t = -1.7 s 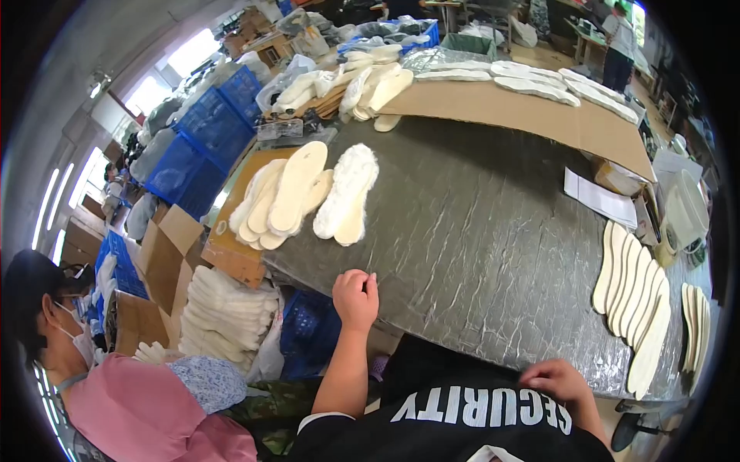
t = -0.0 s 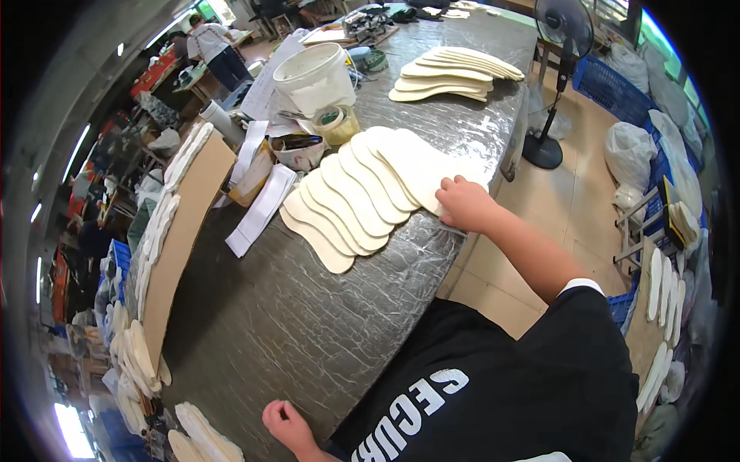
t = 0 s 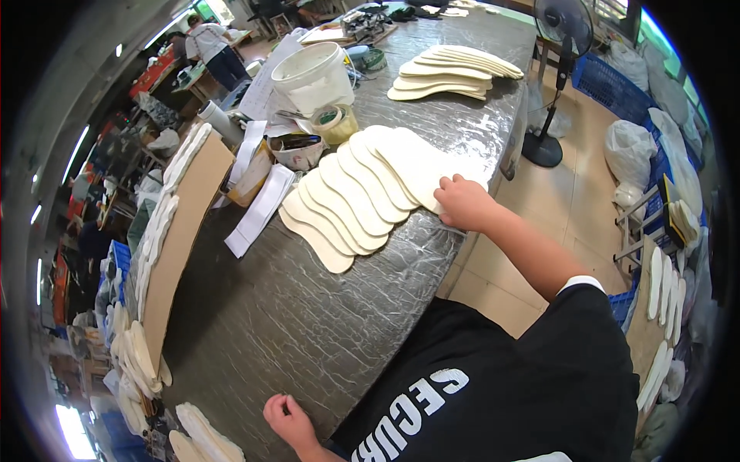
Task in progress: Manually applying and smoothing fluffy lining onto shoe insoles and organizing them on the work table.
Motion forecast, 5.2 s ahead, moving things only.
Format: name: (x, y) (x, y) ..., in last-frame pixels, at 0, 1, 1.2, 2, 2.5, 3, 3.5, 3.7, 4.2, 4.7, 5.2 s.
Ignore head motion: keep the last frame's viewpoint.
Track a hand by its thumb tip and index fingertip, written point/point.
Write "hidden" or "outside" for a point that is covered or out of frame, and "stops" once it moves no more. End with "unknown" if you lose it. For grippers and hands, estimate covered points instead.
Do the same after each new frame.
cream flat insole: (423, 169) (352, 186) (246, 227) (274, 384) (274, 388) (274, 388) (274, 388) (274, 388) (274, 388) (312, 369) (343, 371)
white fluffy lining: (156, 234) (156, 234) (156, 234) (156, 234) (156, 234) (156, 234) (157, 238) (156, 268) (232, 364) (242, 357) (265, 393)
left hand: (285, 401)/(282, 401) (333, 211)/(337, 215) (207, 269)/(209, 265) (301, 347)/(295, 345) (246, 367)/(245, 368) (293, 359)/(295, 362) (288, 350)/(289, 353) (256, 349)/(261, 348) (253, 393)/(254, 384) (264, 367)/(245, 347) (278, 429)/(280, 418)
right hand: (446, 215)/(445, 202) (434, 244)/(434, 223) (446, 236)/(446, 226) (324, 239)/(308, 231) (184, 205)/(185, 201) (191, 201)/(187, 198) (172, 207)/(171, 210) (172, 259)/(164, 262) (288, 387)/(272, 384) (336, 337)/(327, 320) (385, 319)/(367, 320)

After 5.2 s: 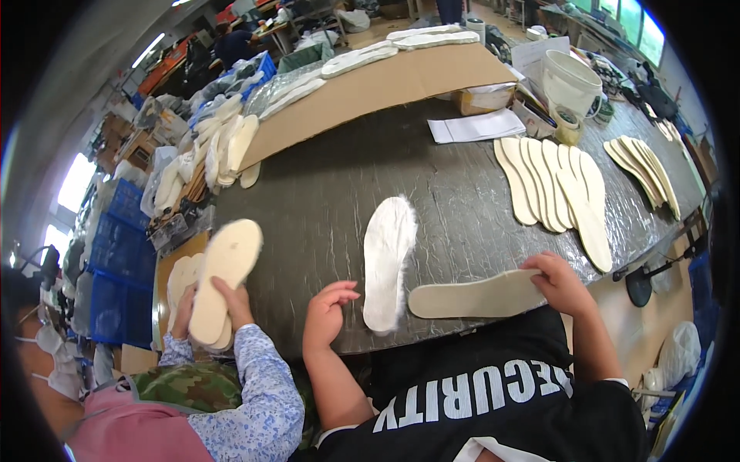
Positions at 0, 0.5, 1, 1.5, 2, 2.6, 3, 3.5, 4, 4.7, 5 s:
cream flat insole: (479, 297) (468, 318) (343, 326) (446, 288) (453, 285) (474, 277) (474, 276) (475, 275) (477, 275) (480, 270) (465, 277)
white fluffy lining: (387, 262) (387, 262) (377, 268) (492, 290) (492, 290) (492, 290) (492, 290) (492, 290) (492, 290) (492, 290) (471, 294)
left hand: (337, 307)/(353, 297) (466, 369)/(477, 316) (339, 371)/(344, 329) (398, 352)/(388, 297) (404, 328)/(392, 270) (411, 325)/(401, 271) (408, 323)/(405, 270) (405, 322)/(404, 273) (411, 323)/(409, 273) (419, 323)/(418, 271) (428, 326)/(427, 271)
right hand: (537, 283)/(526, 273) (466, 280)/(451, 281) (397, 213)/(398, 211) (518, 274)/(517, 266) (505, 290)/(487, 274) (502, 289)/(482, 279) (502, 288)/(482, 278) (506, 294)/(493, 279) (505, 294)/(489, 280) (496, 302)/(497, 259) (463, 320)/(447, 260)

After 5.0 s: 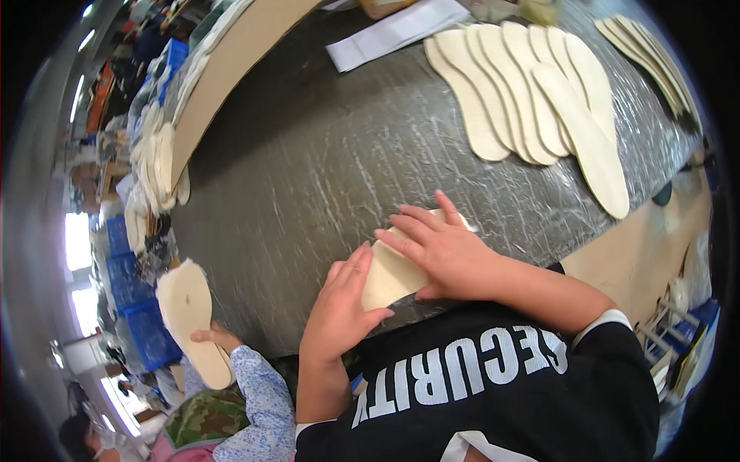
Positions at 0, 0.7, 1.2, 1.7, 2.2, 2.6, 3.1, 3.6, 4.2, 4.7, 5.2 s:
cream flat insole: (399, 266) (396, 291) (393, 282) (388, 288) (383, 285) (385, 282) (383, 284) (381, 284) (372, 297) (365, 293) (376, 283)
white fluffy lining: (422, 272) (380, 278) (352, 289) (359, 300) (359, 297) (346, 300) (350, 299) (345, 301) (338, 296) (332, 298) (331, 291)
left hand: (381, 310)/(364, 248) (348, 324)/(343, 308) (347, 311)/(340, 301) (335, 309)/(345, 306) (344, 307)/(348, 307) (331, 305)/(338, 304) (332, 303)/(340, 302) (329, 306)/(336, 305) (337, 323)/(324, 309) (331, 314)/(313, 304) (336, 311)/(318, 293)
right hand: (423, 295)/(378, 239) (456, 304)/(419, 248) (382, 304)/(354, 281) (362, 293)/(360, 287) (354, 286)/(358, 281) (354, 279)/(358, 276) (353, 276)/(355, 271) (353, 281)/(352, 272) (351, 308)/(347, 287) (347, 315)/(343, 298) (344, 300)/(342, 284)

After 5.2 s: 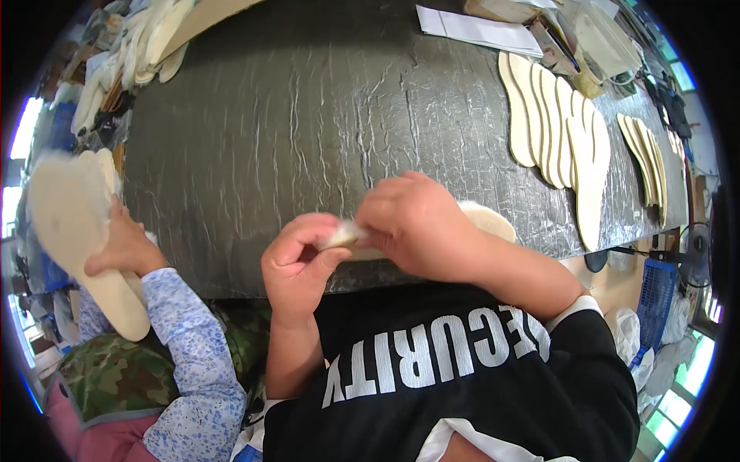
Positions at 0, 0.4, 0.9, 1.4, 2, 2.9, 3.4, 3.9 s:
cream flat insole: (416, 234) (424, 241) (425, 260) (409, 262) (407, 251) (409, 255) (410, 248) (411, 250)
white fluffy lining: (347, 232) (421, 261) (420, 278) (395, 272) (397, 266) (406, 266) (407, 260) (410, 262)
left hand: (351, 258)/(332, 230) (371, 255)/(341, 210) (358, 262)/(353, 248) (343, 270)/(339, 253) (345, 269)/(342, 263) (398, 281)/(406, 273) (387, 277)/(397, 273) (386, 259)/(399, 257)
right hand: (364, 247)/(371, 226) (369, 194)/(358, 212) (372, 238)/(363, 227) (423, 273)/(411, 256) (435, 283)/(442, 244) (430, 268)/(441, 262) (437, 261)/(439, 248) (435, 264)/(433, 250)

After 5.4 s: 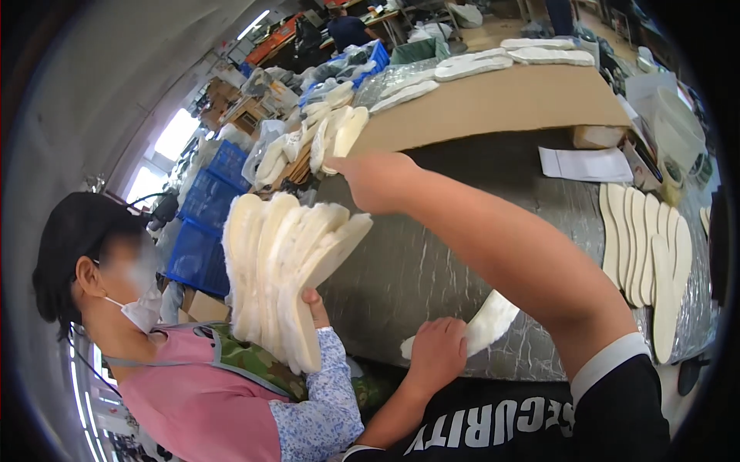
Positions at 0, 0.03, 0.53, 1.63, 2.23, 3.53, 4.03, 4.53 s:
cream flat insole: hidden hidden hidden hidden hidden (662, 295) (688, 248) (520, 336)
white fluffy lining: (474, 330) (470, 328) (458, 323) (476, 307) (471, 301) (320, 264) stops
left hand: (458, 340)/(460, 331) (454, 340)/(454, 332) (443, 332)/(443, 327) (447, 321)/(427, 298) (457, 346)/(439, 331) (542, 338)/(551, 324) (549, 333)/(553, 316) (434, 331)/(424, 323)
right hand: (354, 196)/(337, 180) (351, 197)/(337, 182) (456, 329)/(459, 320) (487, 332)/(479, 272) (531, 266)/(526, 243) (650, 344)/(668, 319) (670, 323)/(675, 305) (570, 353)/(569, 328)

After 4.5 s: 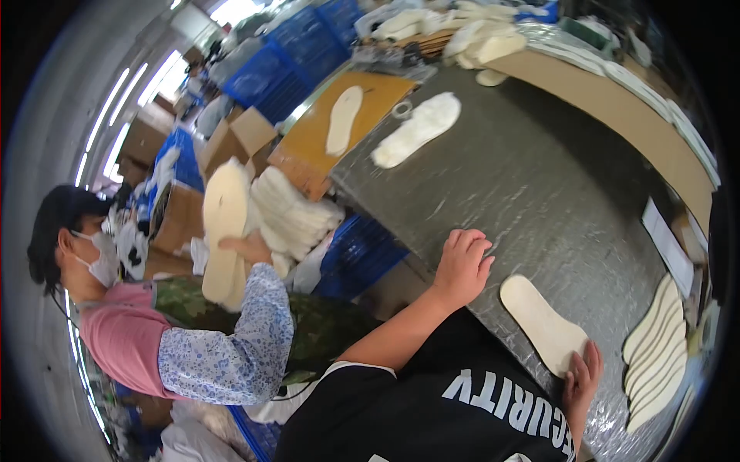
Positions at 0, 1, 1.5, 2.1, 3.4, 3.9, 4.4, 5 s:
white fluffy lining: (692, 146) (692, 146) (692, 146) (692, 146) hidden (616, 275) (602, 253) (604, 271)
left hand: (488, 261)/(487, 247) (493, 276)/(492, 269) (486, 272)/(485, 266) (557, 237)/(556, 235) unknown
right hand: (563, 375)/(577, 354) (588, 374)/(605, 352) (578, 374)/(596, 357) (562, 356)/(587, 345) (598, 319)/(607, 311) (636, 290)/(623, 266) (581, 266)/(583, 264) (606, 287)/(564, 264)

